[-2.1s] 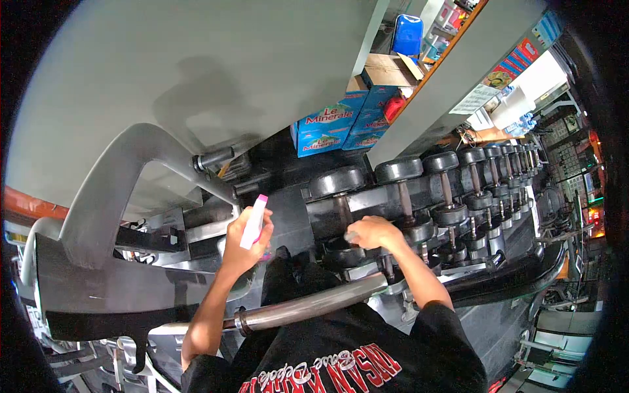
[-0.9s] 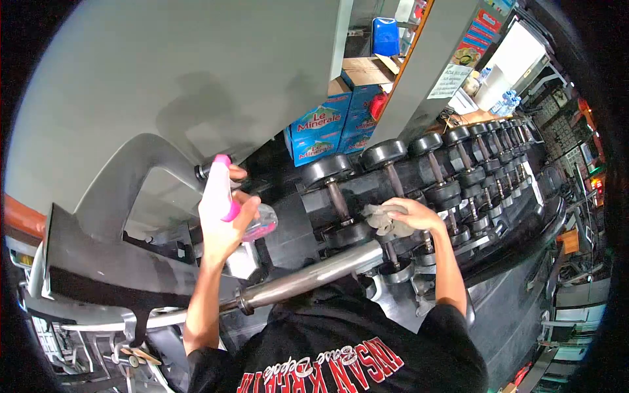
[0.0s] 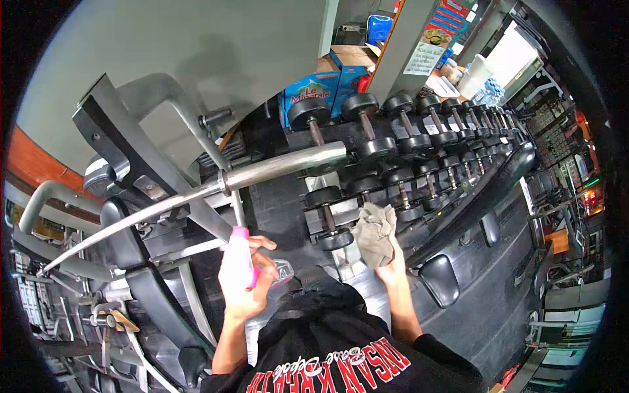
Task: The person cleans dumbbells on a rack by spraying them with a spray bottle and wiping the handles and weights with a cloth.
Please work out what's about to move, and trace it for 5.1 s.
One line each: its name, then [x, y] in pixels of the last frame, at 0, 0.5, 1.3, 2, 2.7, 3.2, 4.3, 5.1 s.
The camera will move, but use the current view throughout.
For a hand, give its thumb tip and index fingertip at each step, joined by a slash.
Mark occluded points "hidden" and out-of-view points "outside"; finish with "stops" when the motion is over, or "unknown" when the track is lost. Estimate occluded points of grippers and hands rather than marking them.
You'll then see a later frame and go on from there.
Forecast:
white and pink spray bottle: [250, 263] [285, 283] [391, 200] [367, 208] [351, 204] [340, 195] [332, 181] [354, 189]
gray cleaning cloth: [374, 234] [340, 235] [372, 145] [307, 155] [323, 143] [348, 146] [321, 142] [333, 183]
left hand: [271, 265]/[256, 238] [301, 278]/[291, 262] [399, 193]/[394, 190] [374, 196]/[368, 198] [359, 197]/[354, 196] [351, 190]/[347, 188] [345, 177]/[341, 169] [364, 184]/[360, 179]
right hand: [390, 231]/[377, 224] [360, 228]/[340, 220] [375, 140]/[372, 133] [302, 173]/[299, 170] [335, 154]/[325, 142] [351, 145]/[348, 142] [333, 157]/[322, 153] [336, 172]/[332, 169]

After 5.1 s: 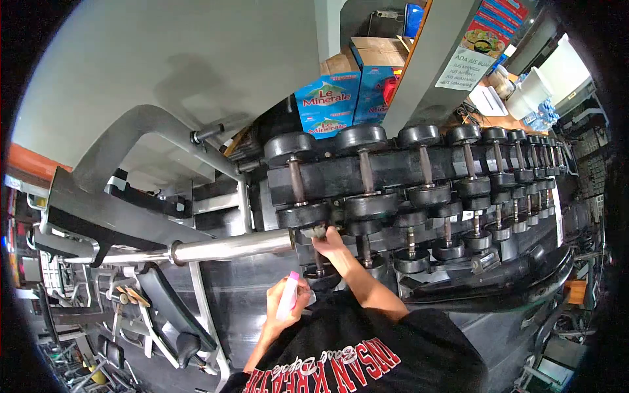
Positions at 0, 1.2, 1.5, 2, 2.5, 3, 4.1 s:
white and pink spray bottle: [291, 296] [276, 313] [294, 316] [338, 345] [342, 346] [316, 310] [345, 205]
gray cleaning cloth: [316, 232] [339, 241] [383, 249] [408, 293] [403, 290] [383, 262] [359, 116]
left hand: [307, 290]/[304, 283] [291, 313]/[283, 302] [306, 315]/[301, 305] [353, 342]/[344, 338] [358, 348]/[351, 337] [332, 311]/[326, 302] [360, 199]/[355, 194]
right hand: [324, 218]/[318, 216] [349, 237]/[338, 232] [400, 244]/[386, 234] [426, 285]/[412, 280] [419, 282]/[405, 275] [400, 256]/[387, 246] [369, 133]/[365, 116]

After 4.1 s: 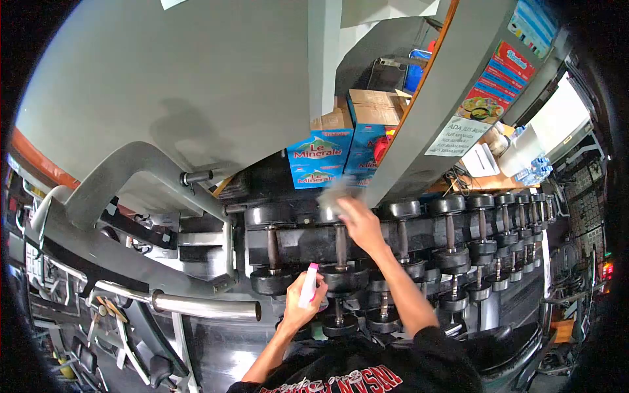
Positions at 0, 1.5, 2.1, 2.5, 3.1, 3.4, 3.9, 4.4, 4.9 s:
white and pink spray bottle: [310, 288] [301, 295] [309, 293] [307, 302] [303, 306] [297, 305] [285, 299] [294, 304] [305, 299]
gray cleaning cloth: [337, 196] [368, 200] [310, 210] [322, 211] [364, 224] [363, 202] [328, 202] [321, 202] [365, 213]
left hand: [325, 284]/[321, 279] [316, 287]/[313, 287] [323, 287]/[321, 283] [320, 297]/[319, 292] [320, 299]/[318, 295] [314, 298]/[313, 294] [303, 293]/[301, 289] [309, 301]/[309, 294] [321, 297]/[321, 291]
right hand: [345, 215]/[343, 198] [365, 212]/[369, 203] [304, 228]/[306, 223] [328, 226]/[318, 219] [367, 214]/[368, 211] [361, 214]/[367, 202] [312, 223]/[310, 219] [312, 224]/[311, 219] [369, 213]/[371, 207]

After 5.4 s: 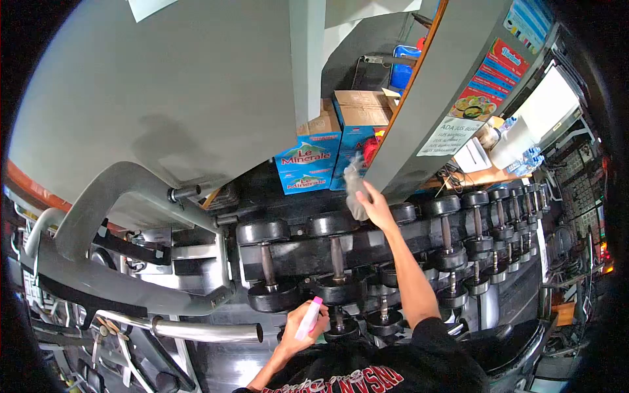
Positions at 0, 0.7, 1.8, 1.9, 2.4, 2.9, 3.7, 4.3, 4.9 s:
white and pink spray bottle: [310, 319] [316, 312] [313, 294] [315, 296] [316, 305] [312, 320] [293, 359] [286, 360] [306, 355]
gray cleaning cloth: [356, 190] [330, 209] [326, 202] [330, 195] [303, 215] [367, 225] [349, 232] [307, 235] [375, 256]
left hand: [324, 317]/[324, 310] [332, 310]/[330, 303] [327, 292]/[325, 284] [329, 294]/[327, 285] [330, 301]/[328, 295] [326, 317]/[325, 310] [307, 355]/[307, 350] [300, 358]/[300, 352] [321, 353]/[320, 347]
right hand: [357, 191]/[360, 180] [335, 210]/[336, 207] [326, 196]/[323, 196] [325, 190]/[324, 189] [306, 214]/[308, 212] [370, 213]/[369, 209] [349, 230]/[357, 221] [325, 232]/[315, 224] [395, 248]/[382, 237]

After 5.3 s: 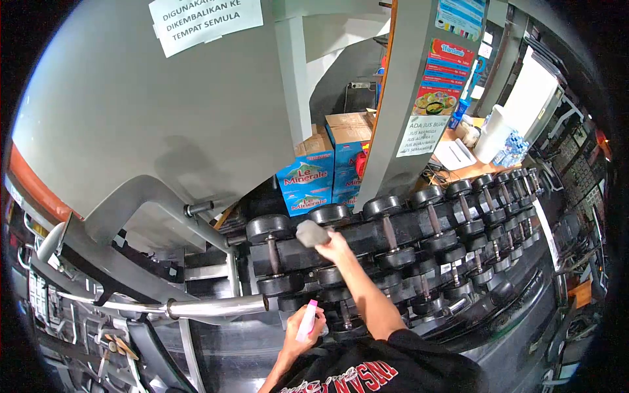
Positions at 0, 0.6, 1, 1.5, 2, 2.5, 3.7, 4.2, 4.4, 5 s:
white and pink spray bottle: [309, 321] [316, 320] [313, 324] [305, 321] [306, 321] [304, 314] [294, 330] [304, 321] [312, 320] [313, 316]
gray cleaning cloth: [313, 234] [357, 223] [324, 244] [326, 232] [329, 256] [336, 268] [314, 271] [347, 261] [365, 265] [334, 261]
left hand: [323, 318]/[322, 312] [327, 317]/[326, 312] [325, 321]/[324, 314] [317, 318]/[315, 311] [318, 318]/[316, 312] [317, 311]/[314, 304] [307, 325]/[304, 320] [318, 317]/[316, 312] [325, 317]/[323, 313] [327, 313]/[325, 307]
right hand: [328, 226]/[318, 224] [356, 228]/[358, 219] [333, 252]/[323, 247] [337, 242]/[332, 230] [337, 252]/[332, 247] [341, 269]/[344, 253] [316, 290]/[316, 287] [350, 271]/[348, 261] [368, 267]/[369, 260] [339, 275]/[336, 266]

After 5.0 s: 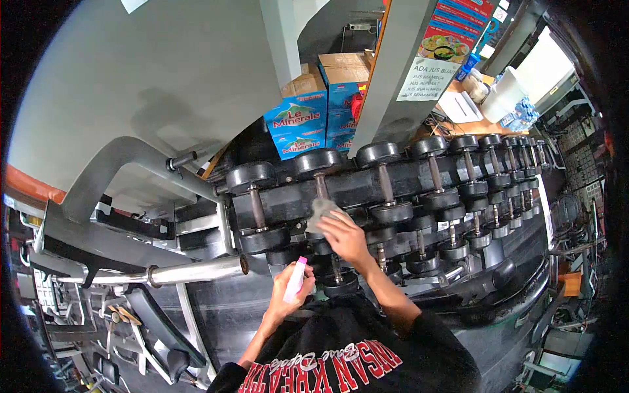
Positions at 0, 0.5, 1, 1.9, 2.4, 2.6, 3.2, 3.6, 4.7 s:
white and pink spray bottle: [296, 281] [297, 290] [291, 294] [289, 317] [266, 320] [268, 320] [293, 315] [307, 306] [311, 291]
gray cleaning cloth: [321, 215] [302, 225] [308, 230] [343, 240] [347, 252] [346, 261] [352, 248] [363, 239] [375, 242]
left hand: [311, 278]/[310, 270] [312, 285]/[311, 279] [305, 290]/[303, 283] [302, 314]/[301, 308] [278, 318]/[275, 314] [282, 318]/[280, 313] [307, 309]/[304, 304] [320, 299]/[316, 296] [323, 283]/[320, 280]
right hand: [327, 232]/[323, 221] [297, 251]/[300, 247] [317, 242]/[307, 237] [350, 228]/[344, 223] [366, 247]/[351, 236] [368, 254]/[354, 243] [358, 235]/[353, 233] [374, 227]/[366, 224] [373, 233]/[372, 234]

